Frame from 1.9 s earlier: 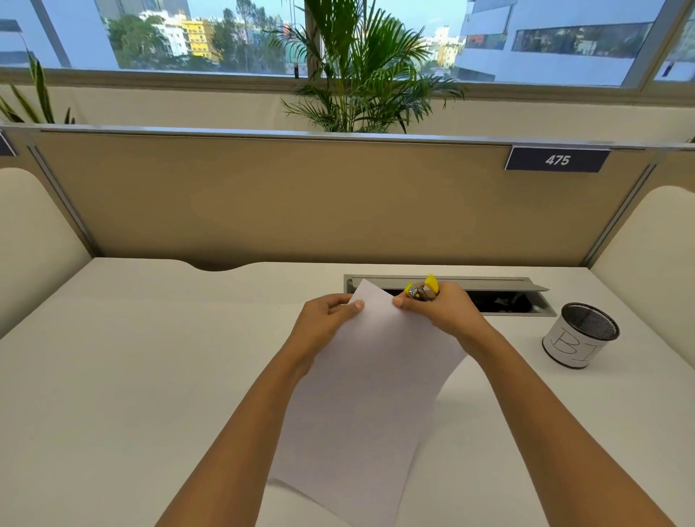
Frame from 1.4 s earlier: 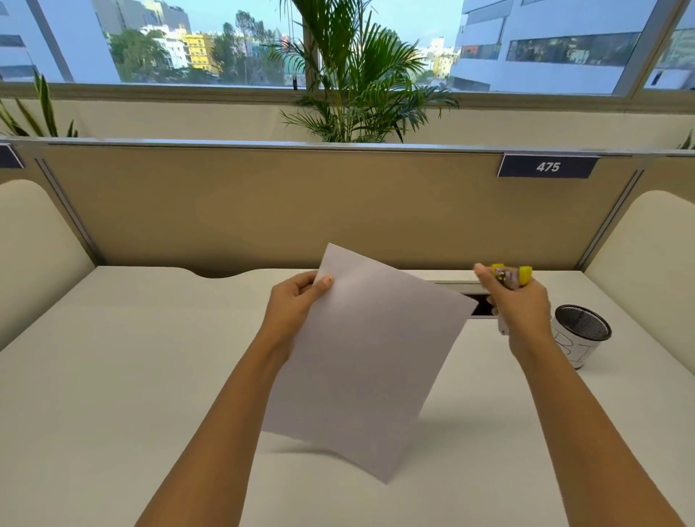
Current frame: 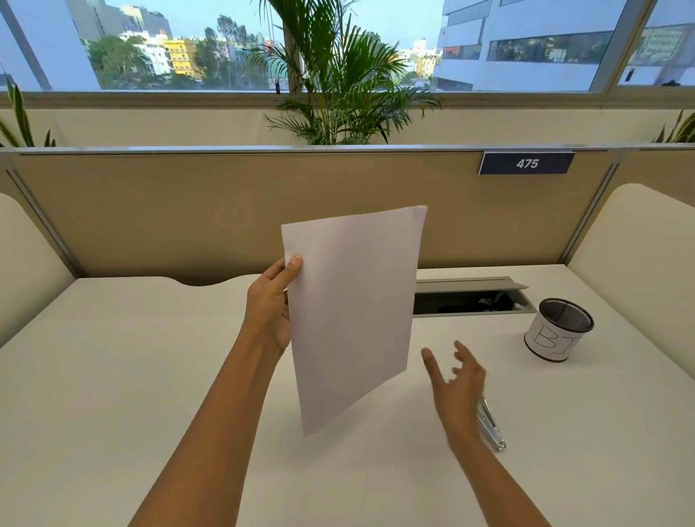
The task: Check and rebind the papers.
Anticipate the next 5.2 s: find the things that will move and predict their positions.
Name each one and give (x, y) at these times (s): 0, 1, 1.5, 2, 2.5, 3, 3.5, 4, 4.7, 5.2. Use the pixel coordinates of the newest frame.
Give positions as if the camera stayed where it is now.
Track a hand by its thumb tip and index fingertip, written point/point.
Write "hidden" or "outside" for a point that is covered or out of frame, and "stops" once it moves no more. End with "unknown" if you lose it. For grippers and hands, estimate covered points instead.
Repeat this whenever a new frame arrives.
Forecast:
white paper sheets: (353, 310) (362, 334) (364, 363) (367, 355) (369, 355) (372, 354) (357, 343) (365, 321) (381, 302) (389, 310)
silver stapler with yellow tip: (489, 424) (489, 424) (489, 424) (489, 424) (489, 424) (483, 417) (479, 412) (443, 421) (357, 440) (345, 440)
left hand: (301, 256)/(308, 253) (265, 342)/(261, 338) (283, 352)/(278, 345) (296, 394)/(293, 373) (296, 397)/(295, 379) (294, 395)/(296, 387) (296, 389)/(297, 380) (303, 367)/(303, 360) (317, 351)/(316, 342) (325, 353)/(324, 345)
right hand: (420, 351)/(453, 342) (425, 341)/(431, 326) (426, 370)/(430, 367) (435, 393)/(442, 378) (429, 398)/(434, 385) (443, 387)/(450, 372) (469, 414)/(494, 406) (438, 419)/(431, 409) (360, 398)/(334, 407) (340, 380)/(322, 402)

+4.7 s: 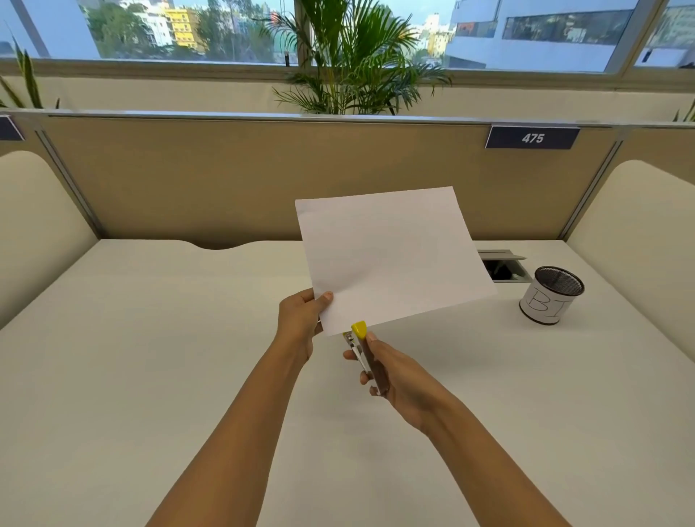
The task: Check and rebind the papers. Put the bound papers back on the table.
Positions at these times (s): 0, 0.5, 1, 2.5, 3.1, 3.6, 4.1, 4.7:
white paper sheets: (389, 255) (396, 262) (367, 299) (366, 270) (363, 246) (371, 237) (371, 242) (383, 251)
silver stapler with yellow tip: (367, 356) (355, 355) (348, 350) (421, 358) (506, 336) (541, 333) (554, 347) (554, 347)
left hand: (330, 296)/(329, 291) (338, 297)/(337, 292) (337, 291)/(333, 290) (340, 256)/(343, 249) (336, 208)/(334, 198) (339, 200)/(337, 191) (348, 202)/(348, 192) (346, 176)/(347, 169)
right hand: (368, 334)/(345, 343) (352, 315)/(335, 337) (349, 317)/(338, 334) (410, 355)/(423, 356) (498, 345)/(515, 347) (540, 352)/(557, 357) (521, 310)/(545, 305) (442, 226)/(439, 218)

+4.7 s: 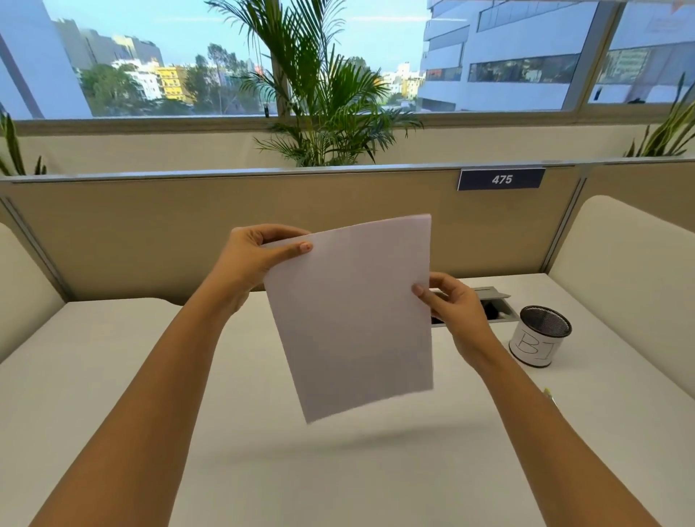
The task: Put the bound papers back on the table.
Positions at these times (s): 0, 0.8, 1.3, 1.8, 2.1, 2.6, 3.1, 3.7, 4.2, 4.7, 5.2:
white paper sheets: (356, 315) (370, 255) (359, 227) (358, 229) (355, 258) (309, 244) (317, 241) (321, 255) (317, 254) (309, 251) (230, 197)
left hand: (311, 241)/(311, 233) (269, 196)/(274, 192) (250, 137)/(253, 138) (245, 146)/(229, 144) (345, 159)/(331, 171) (267, 184)/(281, 166) (229, 196)/(241, 175) (228, 205)/(227, 183) (223, 199)/(219, 176) (215, 202)/(193, 182) (255, 213)/(262, 218)
right hand: (416, 285)/(413, 274) (445, 201)/(444, 189) (448, 197)/(442, 179) (442, 196)/(447, 185) (389, 213)/(389, 191) (355, 221)/(368, 183) (406, 220)/(412, 203) (398, 220)/(406, 206) (396, 216)/(406, 203) (382, 219)/(393, 207) (253, 243)/(251, 223)

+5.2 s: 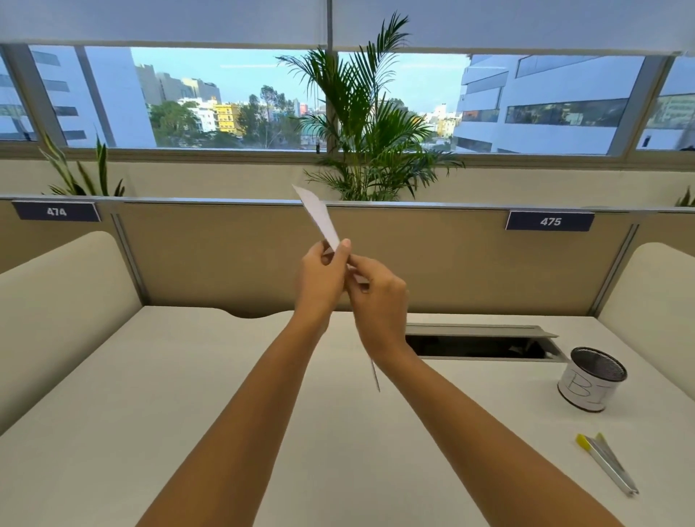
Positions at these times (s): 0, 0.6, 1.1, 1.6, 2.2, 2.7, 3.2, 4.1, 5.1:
white paper sheets: (326, 226) (326, 294) (315, 310) (276, 332) (264, 341) (264, 352) stops
left hand: (346, 240)/(348, 245) (282, 254)/(291, 241) (264, 313)/(268, 304) (226, 335)/(223, 327) (222, 341)/(217, 337) (224, 352)/(219, 348) (231, 355)/(225, 350) (283, 394)/(283, 379) (281, 392)/(282, 379)
right hand: (344, 265)/(342, 249) (366, 293)/(367, 300) (356, 320)/(362, 313) (313, 344)/(318, 333) (295, 349)/(306, 339) (298, 361)/(306, 348) (342, 349)/(338, 344) (334, 383)/(331, 367) (326, 398)/(319, 401)

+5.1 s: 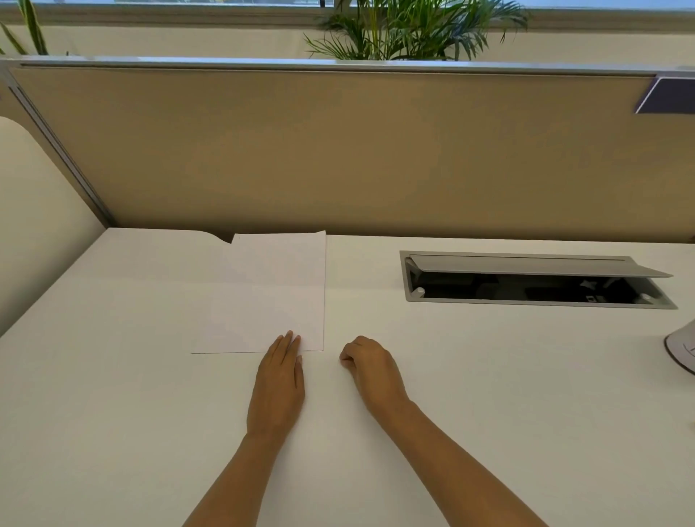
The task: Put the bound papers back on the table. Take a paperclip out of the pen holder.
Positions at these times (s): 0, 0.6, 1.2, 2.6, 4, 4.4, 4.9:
tiny metal staple: (343, 361) (349, 354) (422, 315) outside hidden hidden hidden
left hand: (295, 354)/(296, 333) (294, 355)/(295, 333) (302, 360)/(298, 343) (313, 358)/(316, 338) (317, 356)/(319, 331) stops
right hand: (356, 360)/(346, 362) (355, 363)/(348, 353) (421, 316)/(420, 315) outside (360, 387)/(362, 375) (375, 346)/(364, 349) (360, 356)/(360, 351)

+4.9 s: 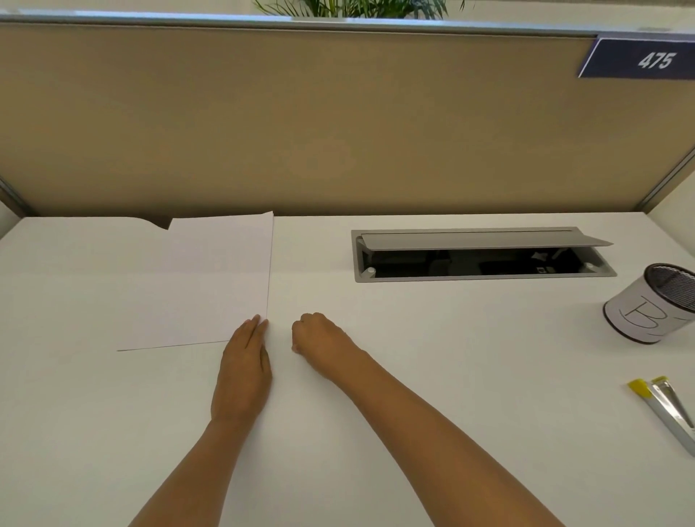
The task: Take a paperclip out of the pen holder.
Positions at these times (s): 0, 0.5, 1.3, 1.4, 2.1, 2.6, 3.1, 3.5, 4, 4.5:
tiny metal staple: (300, 348) (300, 348) hidden hidden (359, 328) (571, 257) hidden hidden hidden hidden
right hand: (304, 342)/(305, 337) (309, 334)/(307, 334) (313, 344)/(314, 341) (315, 344)/(315, 341) (350, 322)/(345, 330) (573, 256)/(560, 269) outside/(694, 279) (681, 287)/(684, 288) (673, 274)/(681, 279) (665, 280)/(656, 285)

